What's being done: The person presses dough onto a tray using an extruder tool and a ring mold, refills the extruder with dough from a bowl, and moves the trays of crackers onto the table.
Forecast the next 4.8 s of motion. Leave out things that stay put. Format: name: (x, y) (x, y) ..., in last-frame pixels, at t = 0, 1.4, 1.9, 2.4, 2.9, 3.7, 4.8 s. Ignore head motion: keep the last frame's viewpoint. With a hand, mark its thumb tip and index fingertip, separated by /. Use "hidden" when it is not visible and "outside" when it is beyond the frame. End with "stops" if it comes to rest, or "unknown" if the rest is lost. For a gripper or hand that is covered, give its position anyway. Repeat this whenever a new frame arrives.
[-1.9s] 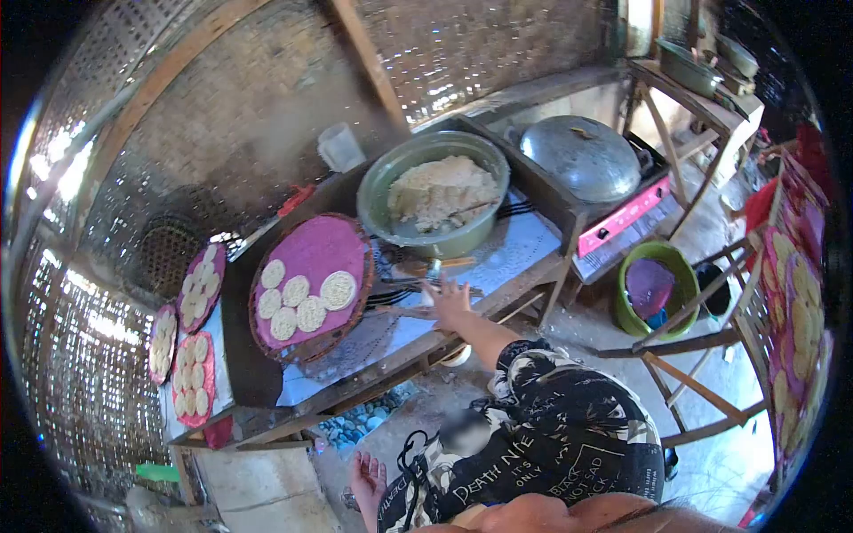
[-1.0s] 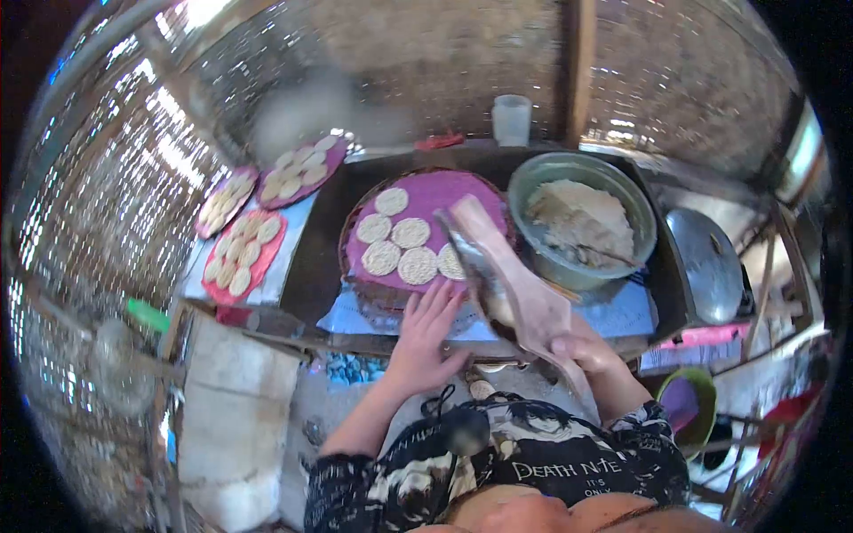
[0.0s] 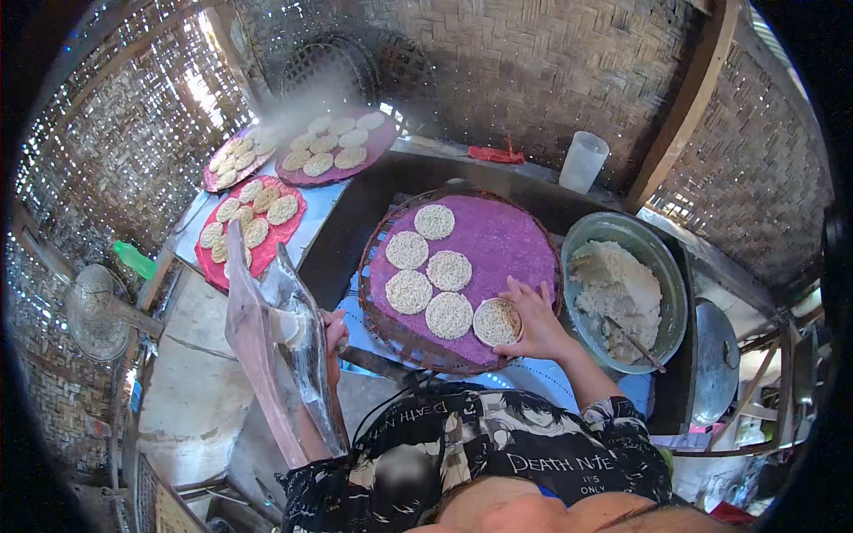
wooden extruder plunger with white piston: (253, 333) (271, 338) (283, 321) (287, 314) (283, 332) (419, 322) (559, 253)
extruder barrel with dark handles: (301, 333) (313, 336) (335, 333) (338, 326) (325, 337) (360, 345) (498, 249)
white ring mold: (498, 322) (482, 296) (482, 296) (482, 296) (466, 297) (478, 286) (478, 286)
left hand: (341, 322)/(329, 322) (356, 333)/(338, 324) (374, 336)/(366, 325) (379, 333)/(364, 321) (360, 338)/(344, 328) (384, 353)/(360, 330) (368, 496)/(372, 490)
right hand: (500, 351)/(513, 277) (560, 262)/(561, 270) (535, 336)/(522, 338) (530, 327)/(537, 328) (486, 286)/(498, 285) (451, 390)/(399, 360) (551, 342)/(515, 262)

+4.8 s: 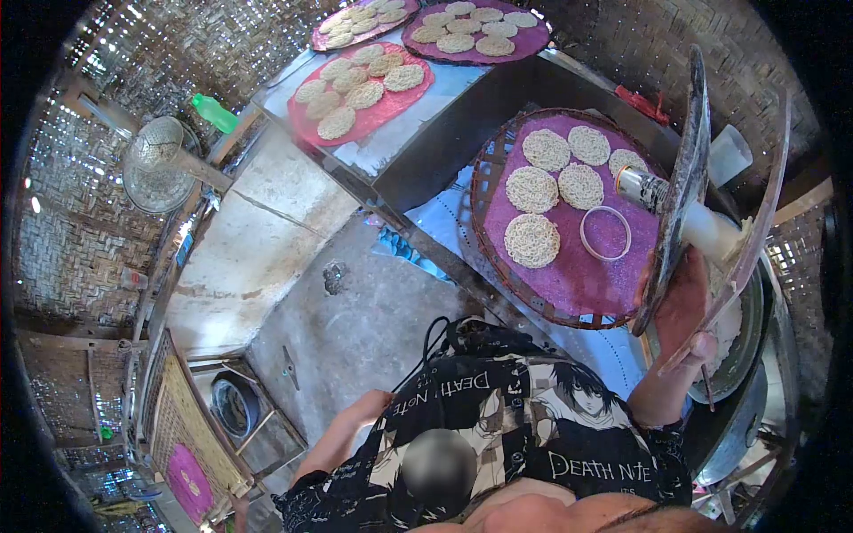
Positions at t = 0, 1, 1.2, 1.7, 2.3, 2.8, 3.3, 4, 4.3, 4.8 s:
wooden extruder plunger with white piston: (746, 249) (764, 288) (752, 278) (735, 285) (705, 264) (729, 220) (674, 207) (665, 198) (653, 219) (656, 219)
extruder barrel with dark handles: (676, 207) (717, 236) (704, 229) (693, 239) (631, 245) (669, 225) (637, 220) (638, 204) (622, 221) (628, 218)
left hand: (396, 412)/(401, 406) (373, 391)/(385, 389) (410, 345)/(420, 341) (437, 333)/(442, 333) (562, 38)/(669, 54) (667, 79)/(688, 54) (580, 84)/(616, 98) (571, 74)/(605, 92) (565, 91)/(593, 114) (566, 91)/(606, 107)
right hand: (698, 342)/(681, 229) (717, 366)/(719, 262) (708, 358)/(710, 265) (696, 366)/(694, 287) (690, 358)/(638, 288) (750, 281)/(675, 263) (700, 245)/(662, 254) (681, 239)/(667, 243) (668, 264)/(656, 270) (674, 262)/(661, 261)

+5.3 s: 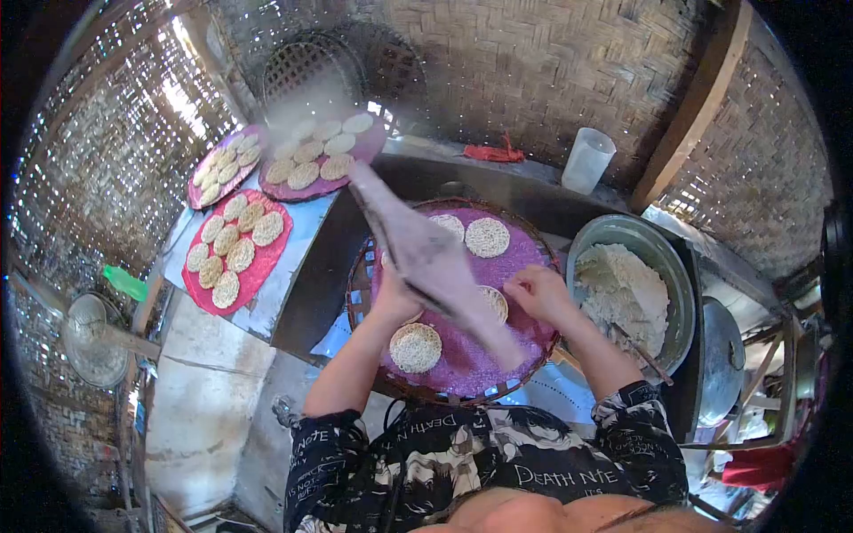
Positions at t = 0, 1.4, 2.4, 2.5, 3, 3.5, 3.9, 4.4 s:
wooden extruder plunger with white piston: (432, 261) (370, 283) (552, 244) (548, 249) (519, 234) (531, 257) (548, 222) (623, 352)
extruder barrel with dark handles: (409, 285) (411, 315) (536, 264) (532, 266) (509, 254) (521, 275) (524, 234) (587, 353)
white ring mold: (489, 305) (513, 273) stops
left hand: (448, 284)/(431, 244) (379, 275)/(399, 286) (447, 172)/(485, 168) (445, 180)/(481, 175) (418, 170)/(453, 169) (428, 188)/(463, 192) (535, 254)/(535, 226) (590, 345)/(592, 337)
right hand: (505, 288)/(510, 283) (538, 270)/(544, 271) (581, 251)/(570, 285) (579, 251)/(576, 294) (549, 244)/(560, 275) (561, 268)/(574, 298) (576, 259)/(565, 257) (637, 359)/(658, 330)

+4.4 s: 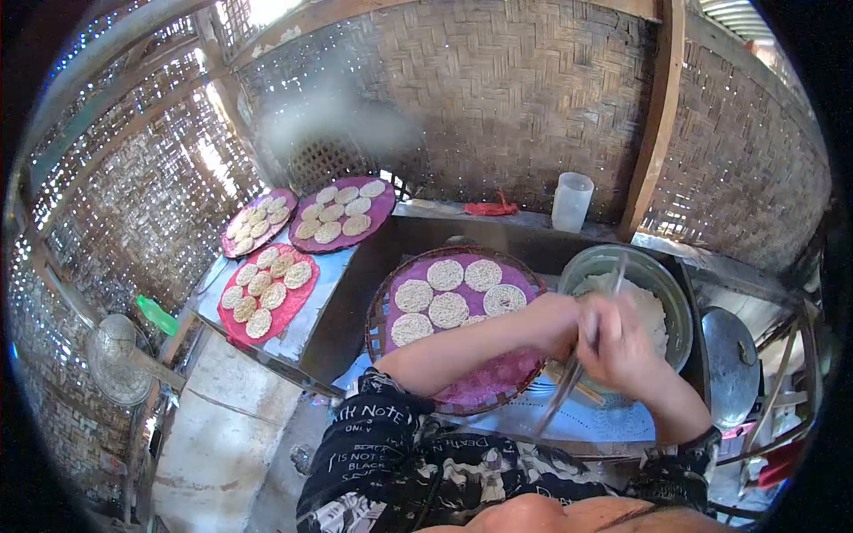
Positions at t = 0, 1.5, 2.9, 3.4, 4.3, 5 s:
wooden extruder plunger with white piston: (589, 333) (615, 301) (599, 345) (597, 351) (582, 357) (580, 351)
extruder barrel with dark handles: (566, 349) (574, 268) (600, 310) (607, 316) (590, 309) (588, 299)
long wooden spatula: hidden (675, 345) (689, 299) (706, 261) (696, 277) (688, 268)
left hand: (569, 342)/(569, 334) (596, 292)/(595, 264) (613, 322)/(613, 291) (613, 325)/(616, 298) (597, 320)/(599, 301) (599, 304)/(599, 290)
right hand: (590, 326)/(595, 293) (671, 360)/(671, 361) (699, 322)/(689, 309) (682, 288)/(681, 282) (666, 295)/(669, 289) (660, 288)/(661, 276)

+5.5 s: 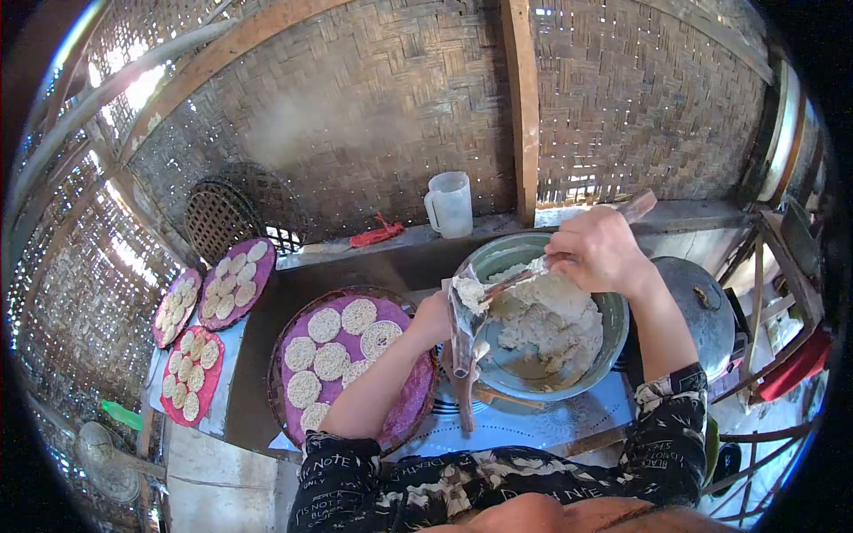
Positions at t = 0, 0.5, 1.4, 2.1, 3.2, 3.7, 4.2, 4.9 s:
wooden extruder plunger with white piston: (462, 365) (464, 364) (488, 344) (483, 354) (383, 345) (316, 340) (325, 302) (371, 302)
extruder barrel with dark handles: (464, 313) (458, 309) (467, 290) (464, 298) (341, 361) (329, 347) (305, 334) (369, 330)
long wooden spatula: (560, 249) (558, 262) (533, 311) (559, 307) hidden hidden (517, 372) (517, 372)
left hand: (470, 318)/(466, 298) (467, 313)/(462, 295) (471, 287)/(470, 273) (487, 310)/(485, 289) (357, 378)/(352, 347) (353, 366)/(347, 334) (214, 276)/(242, 231) (286, 282)/(307, 268)
right hand: (563, 264)/(564, 255) (549, 276)/(550, 263) (527, 311)/(536, 308) (548, 304)/(556, 297) (367, 366)/(385, 292) (328, 387)/(310, 318) (371, 314)/(368, 333) (398, 312)/(419, 335)

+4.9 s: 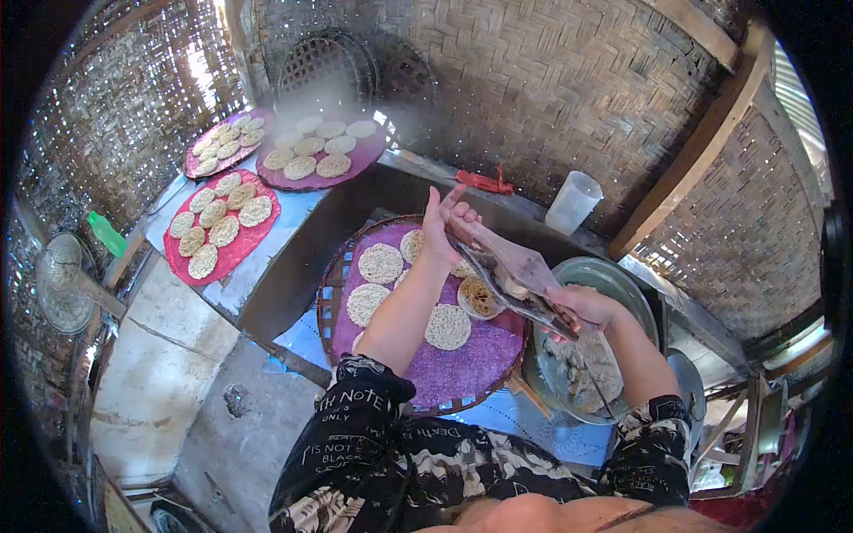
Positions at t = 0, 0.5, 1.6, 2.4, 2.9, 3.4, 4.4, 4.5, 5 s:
wooden extruder plunger with white piston: (522, 264) (507, 264) (381, 232) (405, 248) (555, 296) (539, 318) (520, 327) (513, 322) (526, 323)
extruder barrel with dark handles: (504, 289) (494, 284) (409, 266) (427, 291) (514, 302) (514, 334) (504, 342) (498, 337) (507, 334)
white ring mold: (481, 296) (481, 296) (484, 294) (496, 339) stops
left hand: (428, 188)/(462, 188) (416, 184)/(447, 183) (426, 247)/(411, 232) (430, 250)/(431, 245) (505, 255)/(522, 235) (449, 227)/(487, 230) (439, 234)/(471, 245) (431, 227)/(465, 238) (449, 230)/(486, 239)
right hand: (550, 290)/(543, 317) (530, 290)/(534, 312) (508, 287)/(515, 286) (523, 330)/(531, 333) (582, 338)/(538, 359) (569, 337)/(554, 371) (551, 350)/(552, 380) (543, 349)/(545, 378) (560, 354)/(554, 371)

